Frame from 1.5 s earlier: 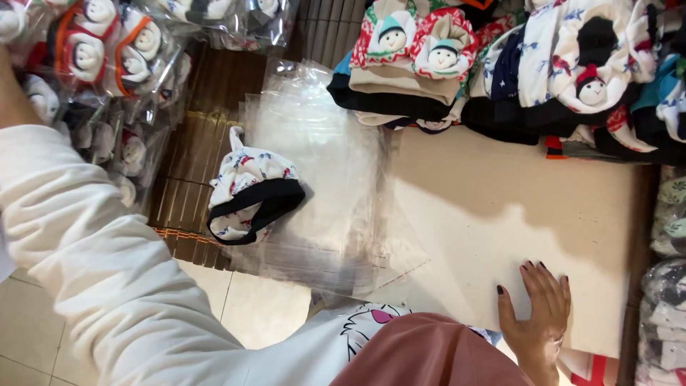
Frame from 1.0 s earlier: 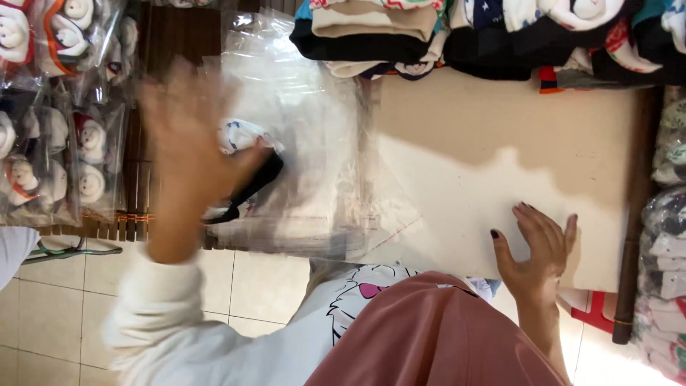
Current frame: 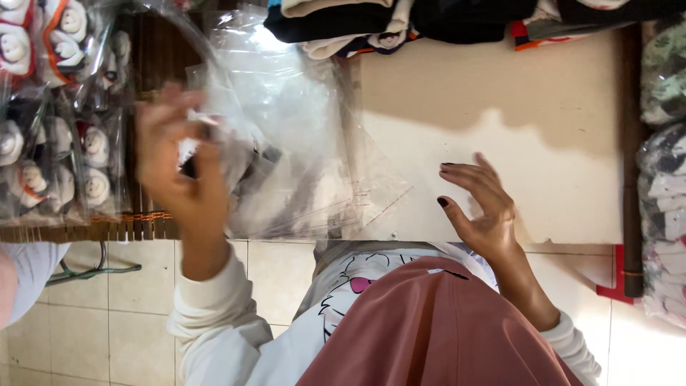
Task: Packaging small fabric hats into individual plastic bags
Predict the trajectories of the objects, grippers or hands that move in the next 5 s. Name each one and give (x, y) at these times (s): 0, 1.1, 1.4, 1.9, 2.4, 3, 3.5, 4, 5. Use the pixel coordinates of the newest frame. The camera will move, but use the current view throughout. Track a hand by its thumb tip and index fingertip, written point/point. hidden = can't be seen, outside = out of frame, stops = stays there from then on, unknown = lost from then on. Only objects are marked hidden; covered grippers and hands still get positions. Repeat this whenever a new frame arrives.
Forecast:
clear plastic bag: (220, 118) (460, 150) (458, 150) (454, 148) (440, 150) (438, 145) stops
white floral baby hat with ears: outside outside outside outside outside outside outside outside (425, 142)
white floral bootie with doll face: outside outside outside outside outside outside outside (489, 8) (423, 148)
left hand: (224, 137)/(225, 133) (446, 227)/(459, 182) (438, 232)/(456, 189) (425, 235)/(445, 192) (421, 233)/(440, 190) (424, 211)/(428, 169) (422, 211)/(425, 170) (421, 209)/(423, 168) (418, 205)/(415, 168)
right hand: (439, 195)/(440, 173) (524, 68)/(519, 63) (511, 71)/(514, 72) (529, 67)/(525, 63) (454, 122)/(484, 76) (453, 104)/(474, 69) outside outside (438, 152)/(447, 105)

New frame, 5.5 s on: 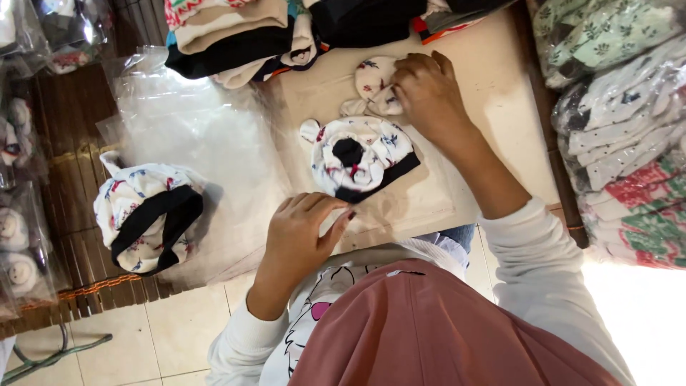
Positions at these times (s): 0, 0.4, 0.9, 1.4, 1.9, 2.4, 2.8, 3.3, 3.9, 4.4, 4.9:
white floral baby hat with ears: (364, 158) (364, 158) (364, 158) (364, 158) (361, 161) (359, 155) (364, 149) (359, 148) (364, 143) (353, 147) (355, 147)
white floral bootie with doll face: (378, 84) (388, 84) (448, 135) (440, 144) (456, 135) (434, 149) (391, 170) (401, 154) hidden hidden (400, 159)
white floral bootie with doll face: (352, 163) (351, 171) (348, 166) (346, 171) (346, 175) (337, 157) (345, 155) (343, 155) (350, 159) (386, 138) (421, 160)
left hand: (347, 214)/(344, 202) (362, 205)/(360, 174) (357, 198)/(357, 167) (358, 195)/(353, 169) (359, 199)/(350, 172) (352, 176)/(344, 163) (362, 174)/(354, 162) (368, 178)/(360, 165) (371, 198)/(336, 162) (370, 197)/(354, 176) (357, 177)/(351, 174)
right hand: (389, 99)/(396, 90) (410, 104)/(405, 93) (484, 128)/(481, 100) (442, 149)/(466, 124) (434, 162)/(460, 138) (450, 167)/(449, 166) (386, 174)/(396, 169) (392, 167)/(394, 163) (355, 166)/(373, 152) (395, 156)/(395, 139) (429, 172)/(424, 162)

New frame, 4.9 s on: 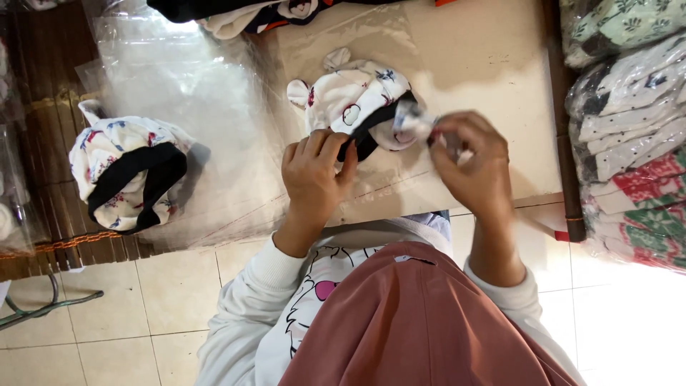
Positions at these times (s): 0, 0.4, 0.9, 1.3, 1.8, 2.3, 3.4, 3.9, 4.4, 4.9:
clear plastic bag: (356, 104) (356, 104) (356, 104) (356, 104) (356, 104) (356, 104) (356, 104) (356, 104) (371, 102) (369, 98)
white floral baby hat with ears: (356, 107) (351, 104) (359, 97) (357, 100) (355, 102) (352, 101) (341, 112) (478, 85) (531, 120) (503, 152)
white floral bootie with doll face: (392, 133) (392, 133) (392, 133) (392, 133) (401, 132) (402, 122) hidden hidden hidden hidden
white floral bootie with doll face: (423, 127) (382, 140) (374, 139) (369, 151) (369, 151) (369, 150) hidden hidden hidden hidden
left hand: (355, 143)/(348, 139) (358, 141)/(354, 137) (358, 139)/(356, 134) (355, 151)/(351, 135) (354, 154)/(352, 135) (359, 165)/(353, 135) (352, 150)/(354, 131) (381, 200)/(375, 172) (356, 146)/(363, 128) (357, 139)/(361, 127)
right hand: (431, 140)/(427, 129) (373, 143)/(375, 139) (357, 152)/(368, 149) (400, 142)/(400, 129) (408, 116)/(418, 104) (410, 105)/(421, 88) (357, 166)/(353, 127) (491, 129)/(502, 112) (546, 163)/(558, 146) (535, 199)/(548, 173)

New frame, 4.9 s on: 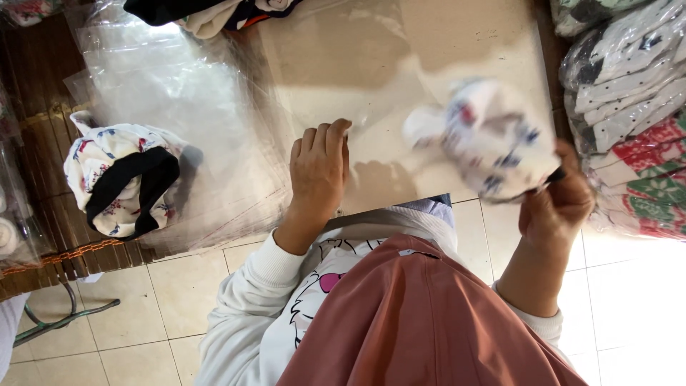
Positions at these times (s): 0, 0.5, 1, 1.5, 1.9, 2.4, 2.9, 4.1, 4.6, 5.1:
clear plastic bag: (343, 96) (346, 93) (352, 86) (360, 90) (359, 92) (370, 90) (366, 84) (377, 106) (378, 103) (375, 38)
white floral baby hat with ears: (495, 139) (415, 152) (411, 118) (365, 110) (369, 118) (370, 112) (367, 105) (366, 86) (368, 82) (368, 30)
white floral bootie with doll face: hidden hidden hidden hidden (406, 163) (409, 149) (407, 142) (418, 98) (419, 95) (430, 22)
white floral bootie with doll face: hidden hidden hidden hidden (368, 168) (368, 166) (365, 158) (385, 128) (385, 125) (388, 39)
left hand: (345, 135)/(347, 122) (366, 137)/(337, 91) (376, 145)/(383, 118) (377, 159)/(390, 132) (353, 162)/(367, 139) (343, 171)/(356, 152) (334, 164)/(330, 149) (310, 165)/(316, 151) (329, 163)/(331, 158) (297, 81)/(301, 63)
right hand: (530, 186)/(542, 159) (453, 180)/(456, 162) (426, 159)/(437, 140) (381, 163)/(396, 116) (430, 181)/(442, 164) (420, 156)/(426, 143) (431, 147)/(424, 135) (471, 126)/(468, 121) (454, 132)/(451, 126) (483, 38)/(480, 34)

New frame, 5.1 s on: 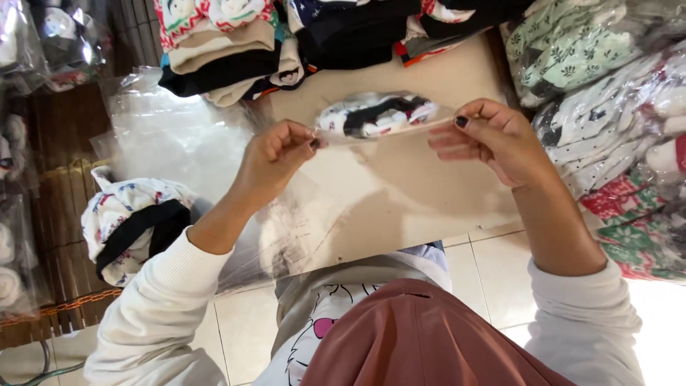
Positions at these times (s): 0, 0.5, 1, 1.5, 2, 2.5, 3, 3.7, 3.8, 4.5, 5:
clear plastic bag: (378, 121) (382, 159) (378, 161) (374, 161) (374, 162) (376, 165) (121, 160) (85, 154) (87, 155) (90, 165) (90, 165)
white floral baby hat with ears: (373, 116) (375, 153) (375, 156) (371, 157) (372, 156) (374, 160) (108, 159) (78, 154) (80, 155) (85, 166) (85, 166)
white floral bootie with doll face: (420, 110) (418, 160) hidden hidden hidden (416, 161) (278, 142) (99, 117) (101, 119) stops
white floral bootie with doll face: (388, 122) (393, 184) (393, 186) (394, 187) (394, 189) (399, 191) (278, 168) (118, 139) (119, 140) (120, 145) (120, 145)
left hand: (315, 152)/(319, 138) (313, 209)/(320, 173) (384, 203)/(364, 142) (382, 203)/(362, 144) (341, 169)/(330, 160) (346, 162)/(336, 151) (73, 217)/(38, 195) (71, 191)/(81, 191) (63, 191)/(79, 196) (209, 237)/(176, 217) (207, 232)/(184, 213)
right hand: (462, 123)/(460, 120) (448, 185)/(458, 159) (379, 178)/(391, 127) (376, 181)/(386, 130) (382, 177)/(392, 129) (400, 176)/(402, 130) (423, 163)/(423, 127) (419, 163)/(421, 139) (418, 162)/(421, 139) (299, 251)/(279, 224) (304, 218)/(297, 214)

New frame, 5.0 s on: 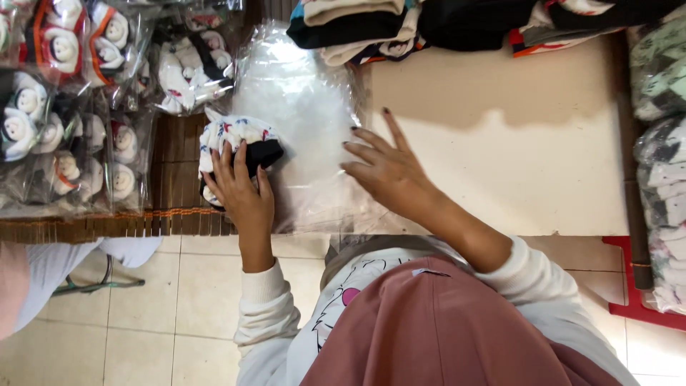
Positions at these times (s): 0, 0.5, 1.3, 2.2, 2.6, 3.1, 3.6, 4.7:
clear plastic bag: (316, 139) (432, 153) (427, 137) (429, 148) stops
navy star-print baby hat with ears: outside outside outside outside outside (455, 160) (470, 152) (470, 152)
navy star-print bootie with doll face: outside outside outside hidden hidden (477, 149) (532, 134) (581, 143)
navy star-print bootie with doll face: outside outside outside hidden hidden (438, 161) (434, 158) (437, 117)
left hand: (259, 166)/(244, 141) (409, 207)/(414, 171) (413, 196)/(411, 167) (418, 198)/(414, 164) (411, 198)/(407, 167) (410, 205)/(404, 173) (428, 200)/(440, 170) (439, 147)/(439, 122)
right hand: (351, 173)/(345, 167) (474, 198)/(464, 190) (447, 163)/(457, 111) outside outside (450, 190)/(452, 158) (559, 148)/(550, 143) (593, 156)/(595, 152)

